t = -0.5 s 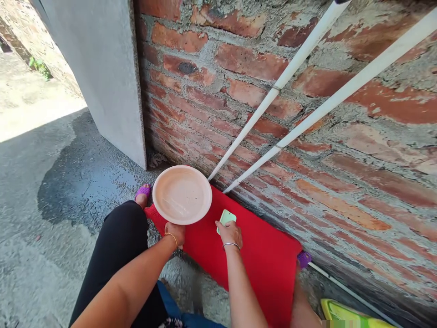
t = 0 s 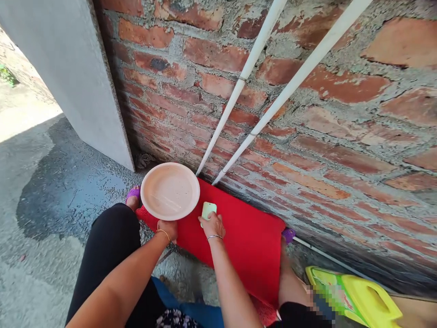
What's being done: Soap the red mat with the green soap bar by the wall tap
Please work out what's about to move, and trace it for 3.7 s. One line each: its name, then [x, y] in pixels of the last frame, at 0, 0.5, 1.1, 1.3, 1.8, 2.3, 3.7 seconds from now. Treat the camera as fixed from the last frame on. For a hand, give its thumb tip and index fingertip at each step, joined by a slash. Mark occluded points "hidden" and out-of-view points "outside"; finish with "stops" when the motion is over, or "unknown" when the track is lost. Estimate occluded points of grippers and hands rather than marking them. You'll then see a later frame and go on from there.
light green soap bar: [209, 212] [279, 266] [285, 278] [239, 258] [276, 275] [230, 254] [229, 243]
right hand: [201, 217]/[207, 218] [263, 260]/[269, 267] [262, 271]/[268, 274] [232, 266]/[238, 266] [259, 275]/[264, 276] [226, 266]/[230, 261] [225, 255]/[228, 248]

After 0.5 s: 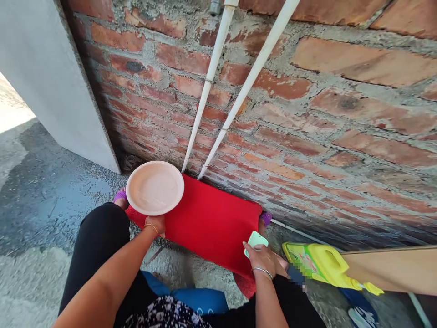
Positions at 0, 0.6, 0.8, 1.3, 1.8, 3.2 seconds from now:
light green soap bar: [256, 243] [261, 252] [223, 241] [254, 250] [215, 238] [214, 229]
right hand: [243, 240]/[249, 246] [242, 249]/[247, 251] [217, 249]/[222, 248] [240, 253]/[244, 253] [212, 250]/[215, 245] [210, 240]/[213, 234]

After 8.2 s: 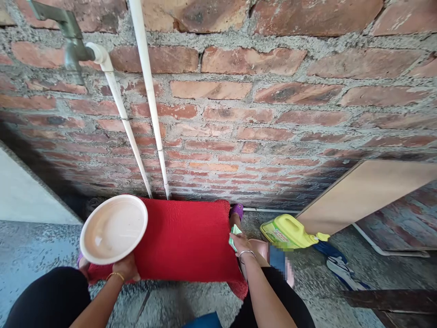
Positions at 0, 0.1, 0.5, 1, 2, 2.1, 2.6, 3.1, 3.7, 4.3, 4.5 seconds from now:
light green soap bar: [235, 237] [237, 237] [194, 231] [183, 234] [178, 246] [196, 245] [181, 246] [161, 252] [165, 262] [170, 246] [197, 248]
left hand: [132, 280]/[133, 262] [133, 281]/[133, 260] [135, 281]/[135, 263] [134, 282]/[135, 265] [134, 281]/[135, 266] [133, 282]/[134, 266] [133, 283]/[133, 260] [125, 270]/[129, 259] [121, 268]/[126, 264] [129, 269]/[130, 264] [132, 269]/[133, 265]
right hand: [231, 236]/[232, 235] [231, 238]/[233, 237] [190, 239]/[195, 234] [180, 244]/[183, 238] [175, 261]/[179, 251] [193, 256]/[198, 248] [175, 257]/[181, 252] [156, 266]/[162, 258] [160, 277]/[167, 270] [164, 259]/[172, 255] [188, 252]/[196, 255]

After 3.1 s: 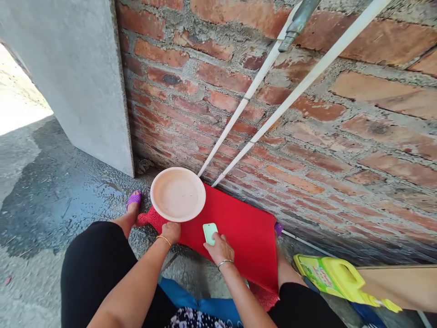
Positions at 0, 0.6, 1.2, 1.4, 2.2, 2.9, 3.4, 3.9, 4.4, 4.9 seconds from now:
light green soap bar: [211, 233] [213, 243] [220, 233] [247, 247] [246, 232] [226, 248] [262, 263] [234, 232] [210, 205] [240, 219]
left hand: [176, 232]/[178, 225] [175, 230]/[176, 228] [180, 234]/[179, 230] [183, 235]/[182, 232] [189, 238]/[184, 234] [191, 245]/[185, 234] stops
right hand: [205, 243]/[210, 239] [208, 254]/[213, 251] [213, 241]/[218, 241] [237, 246]/[241, 252] [238, 236]/[244, 237] [224, 263]/[226, 255] [260, 273]/[263, 269] unknown

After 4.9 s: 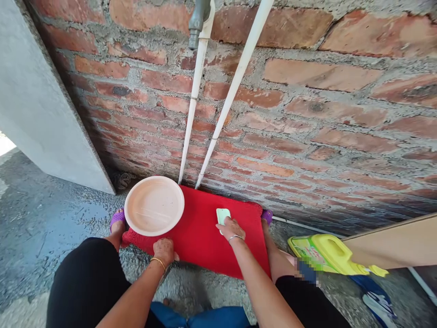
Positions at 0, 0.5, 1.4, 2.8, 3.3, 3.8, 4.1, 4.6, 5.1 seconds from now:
light green soap bar: [223, 217] [216, 210] [262, 231] [253, 231] [203, 240] [248, 249] [208, 237] [247, 243] [216, 253]
right hand: [218, 224]/[223, 222] [213, 218]/[217, 215] [256, 235]/[261, 234] [246, 234]/[250, 235] [203, 254]/[204, 246] [242, 256]/[245, 253] [207, 250]/[209, 241] [242, 252]/[245, 247] [223, 271]/[219, 258]

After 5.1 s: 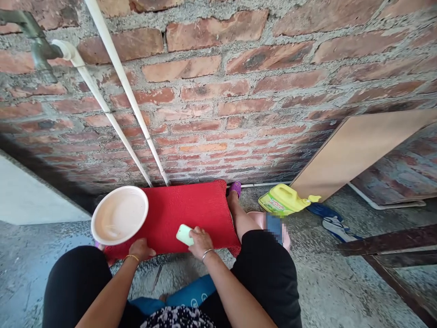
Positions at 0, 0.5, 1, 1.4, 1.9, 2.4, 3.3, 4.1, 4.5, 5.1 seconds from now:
light green soap bar: [186, 235] [185, 233] [201, 222] [194, 221] [181, 220] [199, 215] [180, 220] [193, 218] [188, 217] [194, 215]
right hand: [193, 248]/[189, 238] [188, 247]/[188, 236] [200, 232]/[203, 227] [194, 233]/[196, 227] [181, 231]/[183, 225] [196, 224]/[199, 219] [180, 231]/[181, 225] [193, 228]/[195, 222] [187, 228]/[189, 222] [192, 224]/[195, 219]

